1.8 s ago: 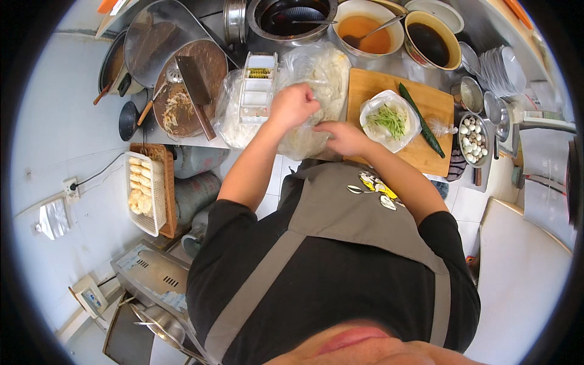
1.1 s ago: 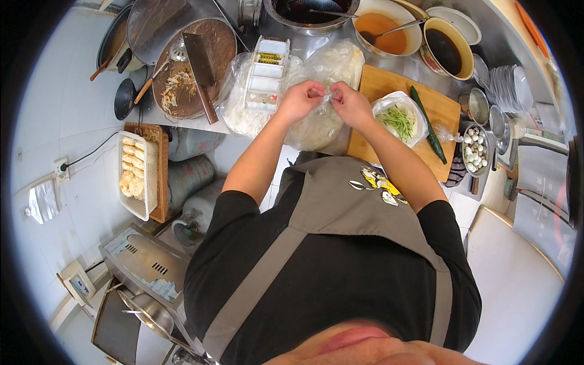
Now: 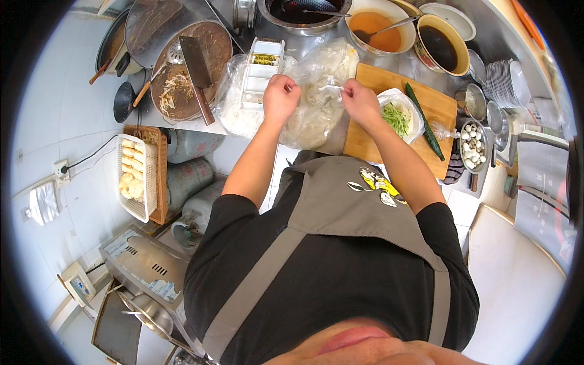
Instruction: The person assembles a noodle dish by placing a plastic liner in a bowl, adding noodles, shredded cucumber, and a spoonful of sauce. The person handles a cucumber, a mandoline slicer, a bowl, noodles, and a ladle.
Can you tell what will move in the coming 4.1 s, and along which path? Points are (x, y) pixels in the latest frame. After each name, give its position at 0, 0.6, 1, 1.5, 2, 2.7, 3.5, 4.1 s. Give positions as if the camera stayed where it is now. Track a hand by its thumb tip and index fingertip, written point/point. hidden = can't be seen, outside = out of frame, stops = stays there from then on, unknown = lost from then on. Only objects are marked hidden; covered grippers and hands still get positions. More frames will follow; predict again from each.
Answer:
small pale food piece: hidden hidden hidden hidden hidden (340, 77) (393, 125) (403, 117)
left hand: (300, 91)/(298, 86) (318, 97)/(314, 94) (307, 92)/(305, 95) (308, 89)/(312, 79) (301, 92)/(305, 82) (292, 94)/(292, 84) (388, 126)/(389, 122) (397, 121)/(395, 114)
right hand: (341, 94)/(347, 92) (343, 97)/(342, 91) (357, 91)/(356, 88) (334, 96)/(330, 87) (328, 92)/(327, 83) (340, 85)/(339, 74) (396, 130)/(396, 126) (406, 122)/(407, 120)

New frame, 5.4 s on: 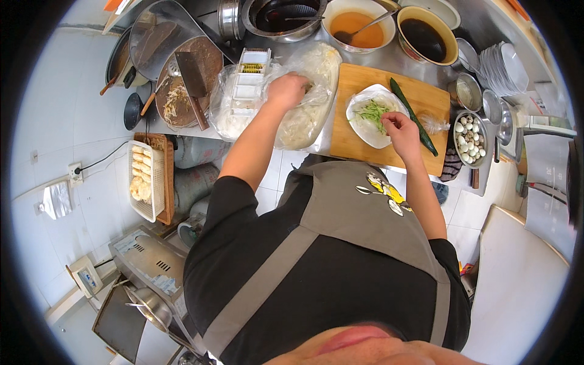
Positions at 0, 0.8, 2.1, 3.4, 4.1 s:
white square bowl with plastic liner: (376, 116) (376, 116) (376, 116) (381, 126) (335, 215)
small pale food piece: hidden (330, 89) (380, 114) hidden hidden
thin clear plastic bowl liner: (376, 116) (376, 116) (376, 116) (381, 126) (335, 215)
left hand: (302, 88)/(306, 85) (324, 84)/(325, 82) (375, 112)/(374, 110) (360, 105)/(362, 107) (311, 232)/(319, 219)
right hand: (385, 120)/(383, 118) (372, 114)/(369, 109) (390, 114)/(389, 115) (406, 144)/(400, 142) (400, 186)/(398, 183)

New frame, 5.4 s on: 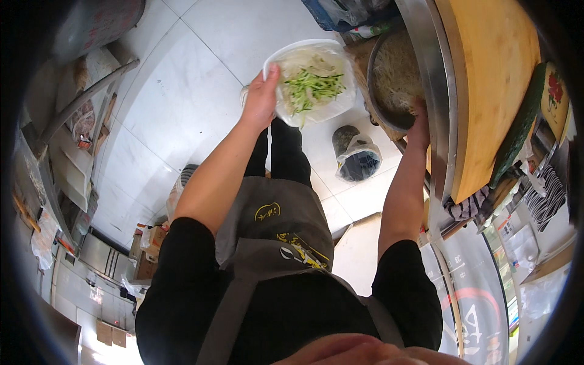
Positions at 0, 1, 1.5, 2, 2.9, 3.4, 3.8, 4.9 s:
white square bowl with plastic liner: (309, 82) (333, 104) (455, 167) (546, 146) (537, 111) (543, 111) (540, 111) (534, 129)
long metal spoon: hidden hidden hidden hidden (553, 173) (558, 174) (550, 171) (563, 222)
handful of bean sprouts: (407, 100) (345, 103) (474, 143) (552, 134) (540, 106) (547, 108) (543, 107) (536, 128)
thin clear plastic bowl liner: (309, 82) (333, 104) (455, 167) (546, 146) (537, 111) (543, 111) (540, 111) (534, 129)
left hand: (274, 65)/(287, 66) (294, 77)/(309, 77) (444, 125)/(427, 93) unknown
right hand: (429, 98)/(429, 95) (357, 143)/(352, 119) (505, 314)/(516, 323) unknown

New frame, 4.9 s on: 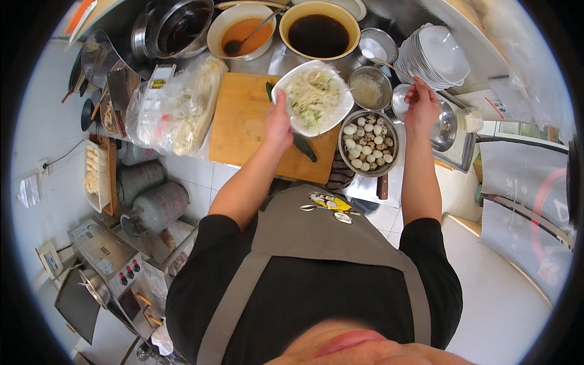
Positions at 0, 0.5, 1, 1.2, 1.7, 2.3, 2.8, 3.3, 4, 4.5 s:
white square bowl with plastic liner: (313, 98) (328, 98) (320, 99) (314, 100) (318, 100) (324, 102) (349, 105) (331, 107) (350, 113) (223, 79)
long metal spoon: (392, 68) (389, 105) (430, 116) (418, 112) (416, 123) (419, 123) (426, 115) (416, 125) (414, 121) hidden
handful of bean sprouts: (317, 91) (330, 91) (322, 93) (316, 94) (320, 94) (327, 96) (350, 99) (334, 101) (353, 106) (222, 72)
thin clear plastic bowl liner: (313, 98) (328, 98) (320, 99) (314, 100) (318, 100) (324, 102) (349, 105) (331, 107) (350, 113) (223, 79)
left hand: (278, 91)/(290, 91) (293, 87)/(306, 88) (285, 92)/(298, 91) (280, 94)/(292, 91) (285, 94)/(295, 90) (291, 95)/(301, 92) (317, 93)/(328, 96) (299, 96)/(309, 96) (318, 99)/(330, 104) (185, 93)/(204, 86)
right hand: (419, 82)/(415, 78) (411, 114)/(406, 104) (444, 126)/(440, 122) (423, 120)/(420, 117) (426, 128)/(423, 125) (428, 130)/(425, 127) (450, 125)/(445, 119) (420, 127)/(417, 126) (429, 128)/(429, 125) (374, 76)/(374, 71)

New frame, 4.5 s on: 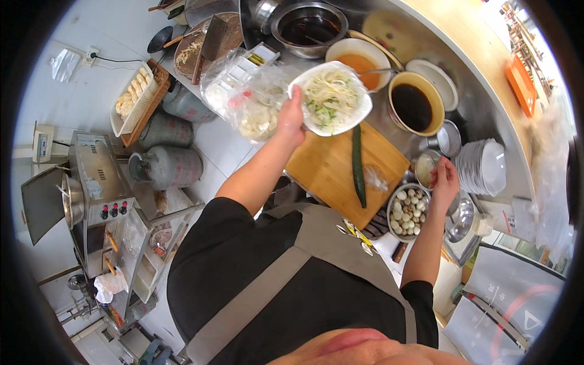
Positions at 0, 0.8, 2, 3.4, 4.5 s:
white square bowl with plastic liner: (330, 98) (269, 64) stops
metal chili sauce ladle: (315, 40) (297, 22) (294, 32) (247, 9) (306, 35)
handful of bean sprouts: (333, 91) (271, 61) (273, 61) hidden hidden
thin clear plastic bowl liner: (330, 98) (270, 65) stops
left hand: (294, 87)/(307, 91) (244, 66)/(256, 68) (247, 65)/(259, 66) (248, 63)/(261, 64) (242, 66)/(256, 67)
right hand: (441, 163)/(442, 158) (336, 34)/(341, 35) (328, 44)/(328, 45) (300, 35)/(299, 29) (344, 49)/(337, 49)

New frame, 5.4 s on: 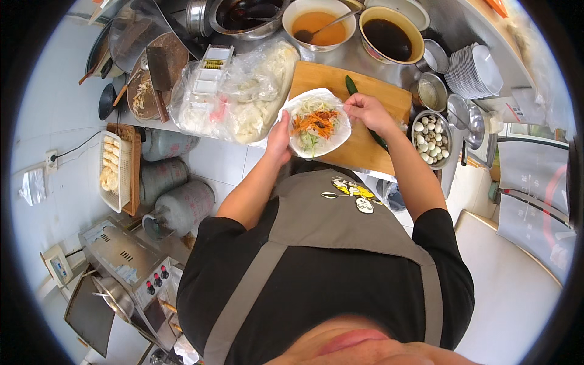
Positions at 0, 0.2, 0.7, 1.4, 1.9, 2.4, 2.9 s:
left hand: (284, 112)/(298, 113) (293, 111)/(304, 114) (298, 111)/(295, 107) (295, 98)/(294, 95) (296, 96)/(295, 95) (296, 98)/(296, 95) (301, 97)/(303, 92)
right hand: (344, 107)/(345, 109) (350, 119)/(350, 120) (341, 128)/(342, 126) (336, 103)/(336, 104) (323, 104)/(325, 103) (316, 99)/(316, 97) (334, 111)/(336, 110)

